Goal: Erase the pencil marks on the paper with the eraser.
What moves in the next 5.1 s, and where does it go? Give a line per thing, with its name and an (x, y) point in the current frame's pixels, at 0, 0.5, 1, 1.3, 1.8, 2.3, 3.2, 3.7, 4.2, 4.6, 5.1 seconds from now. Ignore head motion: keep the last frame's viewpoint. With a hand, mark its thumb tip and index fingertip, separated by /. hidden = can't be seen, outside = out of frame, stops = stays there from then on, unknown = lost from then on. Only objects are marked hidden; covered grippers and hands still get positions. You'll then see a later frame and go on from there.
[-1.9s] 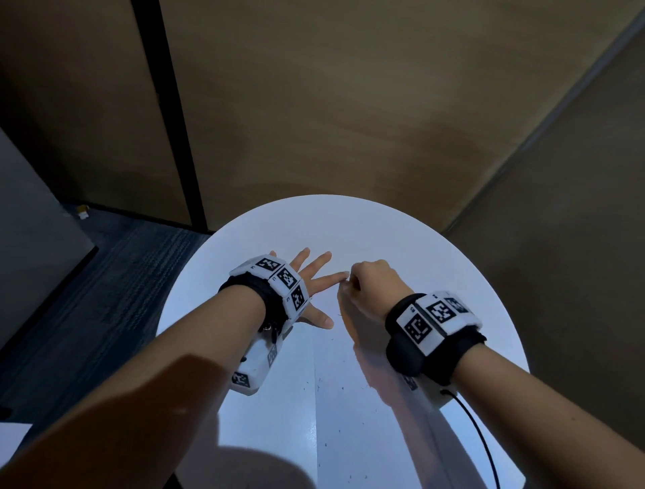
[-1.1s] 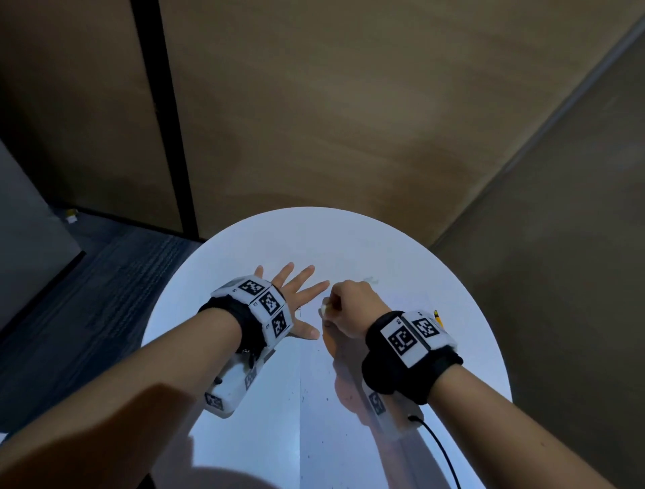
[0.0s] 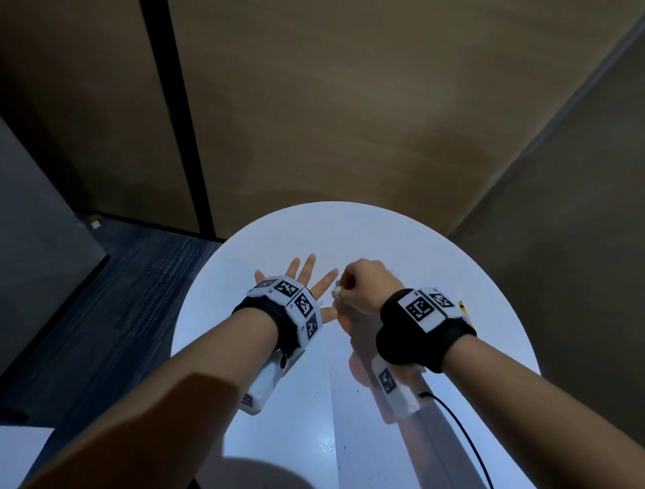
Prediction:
small white eraser: (337, 290) (337, 293) (329, 295) (337, 288) (363, 285) (364, 284) hidden hidden hidden hidden hidden
left hand: (338, 309)/(334, 270) (335, 310)/(334, 268) (330, 311)/(331, 269) (335, 308)/(334, 269) (338, 307)/(338, 272) (339, 309)/(336, 272) (321, 310)/(328, 271) (318, 314)/(330, 280) (338, 308)/(335, 271) stops
right hand: (338, 283)/(344, 288) (339, 286)/(343, 290) (335, 287)/(340, 289) (341, 280)/(346, 285) (362, 282)/(367, 285) (368, 279)/(368, 282) (338, 276)/(342, 280) (338, 280)/(342, 282) (342, 279)/(349, 283) stops

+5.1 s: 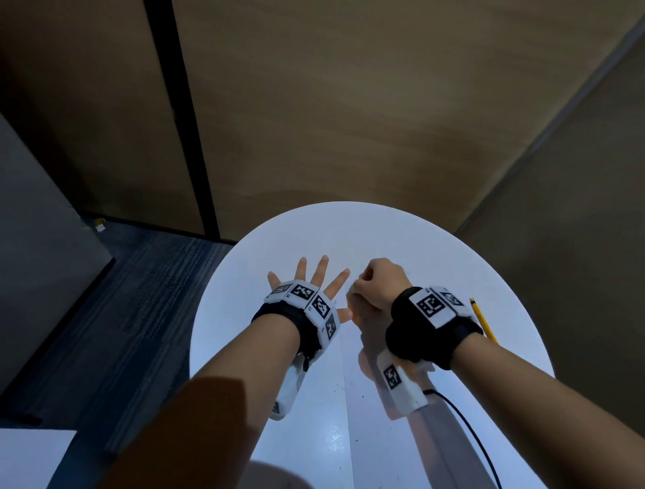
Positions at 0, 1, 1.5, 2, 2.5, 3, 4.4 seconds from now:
small white eraser: hidden hidden hidden (351, 274) (384, 263) (358, 285) hidden
right hand: (357, 279)/(360, 281) (354, 267)/(361, 272) (354, 270)/(361, 278) (350, 269)/(359, 277) (381, 260)/(389, 265) (357, 280)/(360, 284) (384, 272)/(389, 274)

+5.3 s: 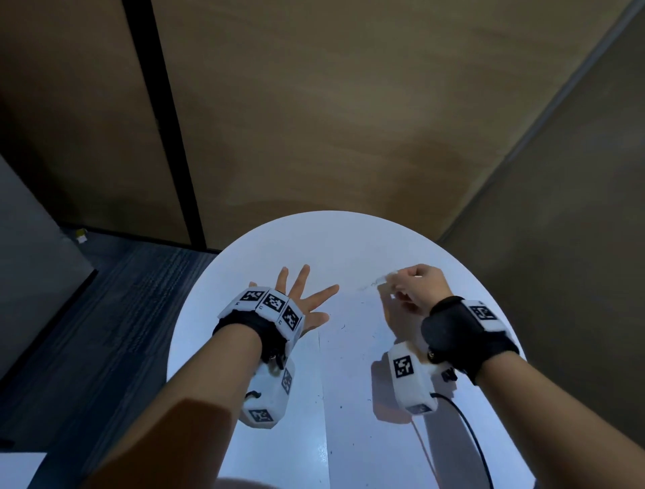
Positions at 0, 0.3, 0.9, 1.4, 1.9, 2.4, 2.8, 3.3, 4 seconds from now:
small white eraser: (390, 278) (350, 289) (357, 294) (364, 298) (382, 289) (400, 280) (369, 291) (364, 289) (375, 317)
left hand: (329, 317)/(335, 285) (332, 331)/(333, 286) stops
right hand: (386, 279)/(398, 281) (348, 292)/(352, 291) (358, 291)/(361, 293) (370, 293)/(372, 294) (372, 292)/(375, 292) (396, 283)/(407, 286) (370, 294)/(375, 297) (364, 288)/(369, 292) (375, 310)/(384, 315)

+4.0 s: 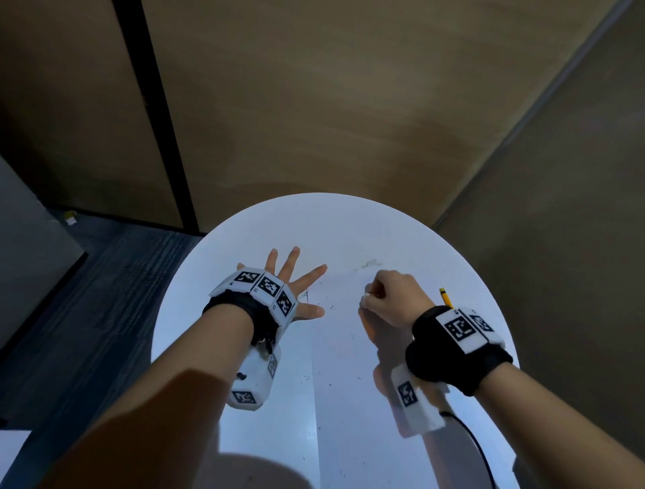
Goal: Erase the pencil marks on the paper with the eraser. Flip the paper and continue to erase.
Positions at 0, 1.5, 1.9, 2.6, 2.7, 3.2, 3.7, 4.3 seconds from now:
white paper sheet: (378, 355) (378, 355) (378, 355) (378, 355) (378, 355) (378, 355) (381, 349) (380, 298)
small white eraser: (364, 299) (368, 291) (360, 309) (360, 314) (372, 305) (489, 313) hidden hidden
left hand: (323, 313)/(323, 267) (356, 325)/(364, 275) (356, 325)/(363, 275) (354, 324)/(362, 274) (353, 322)/(359, 272) (333, 293)/(335, 261) (307, 254)/(313, 252) (276, 239)/(278, 236)
right hand: (365, 292)/(373, 297) (368, 287)/(377, 291) (361, 303)/(367, 306) (361, 306)/(366, 309) (372, 300)/(382, 304) (489, 305)/(479, 304) (443, 309)/(453, 314) (463, 276)/(476, 295)

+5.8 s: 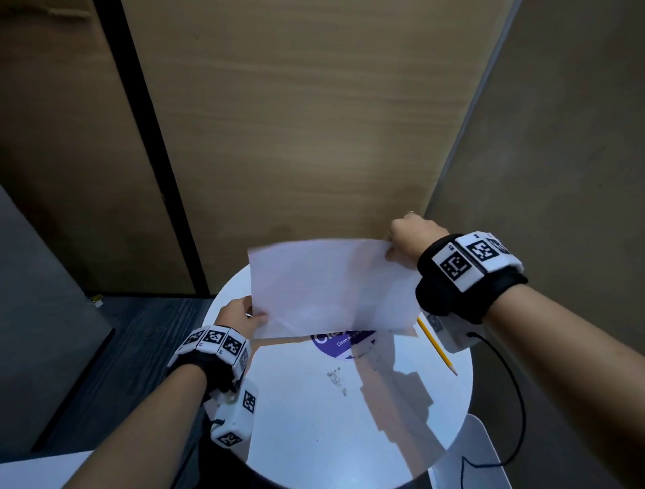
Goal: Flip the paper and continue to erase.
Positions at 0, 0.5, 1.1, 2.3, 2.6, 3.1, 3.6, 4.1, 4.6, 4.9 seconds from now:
white paper sheet: (333, 289) (335, 291) (338, 294) (343, 352) (355, 346) (345, 344) stops
left hand: (262, 316)/(264, 310) (259, 317)/(259, 314) (260, 316)/(261, 315) (298, 335)/(290, 316) (338, 352)/(330, 288) (359, 335)/(350, 308) (352, 327)/(328, 300) (335, 315)/(302, 291) (330, 321)/(300, 296) (349, 316)/(340, 293)
right hand: (394, 254)/(392, 243) (391, 251)/(389, 238) (387, 249)/(387, 240) (364, 362)/(374, 309) (363, 382)/(368, 325) (362, 372)/(367, 316) (363, 380)/(368, 317) (367, 363)/(369, 316) (371, 345)/(368, 329) (371, 343)/(367, 323)

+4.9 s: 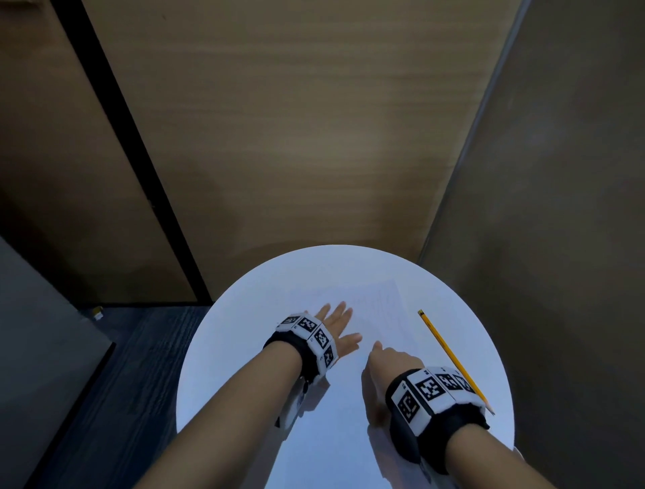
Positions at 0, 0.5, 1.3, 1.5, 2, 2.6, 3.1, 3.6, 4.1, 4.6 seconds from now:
small white eraser: hidden hidden hidden hidden hidden hidden hidden (399, 372) (387, 392) (368, 454)
left hand: (357, 338)/(346, 308) (340, 326)/(320, 298) (326, 366)/(317, 324) (325, 349)/(319, 314) (336, 379)/(341, 329) (322, 344)/(313, 295) (328, 357)/(336, 318) (351, 440)/(351, 347) (346, 427)/(336, 370) (341, 471)/(357, 372)
right hand: (384, 374)/(378, 346) (385, 374)/(379, 344) (383, 384)/(381, 344) (380, 385)/(381, 344) (373, 423)/(379, 348) (373, 425)/(378, 344) (392, 357)/(383, 356) (385, 387)/(388, 379) (383, 408)/(380, 392) (362, 449)/(364, 448)

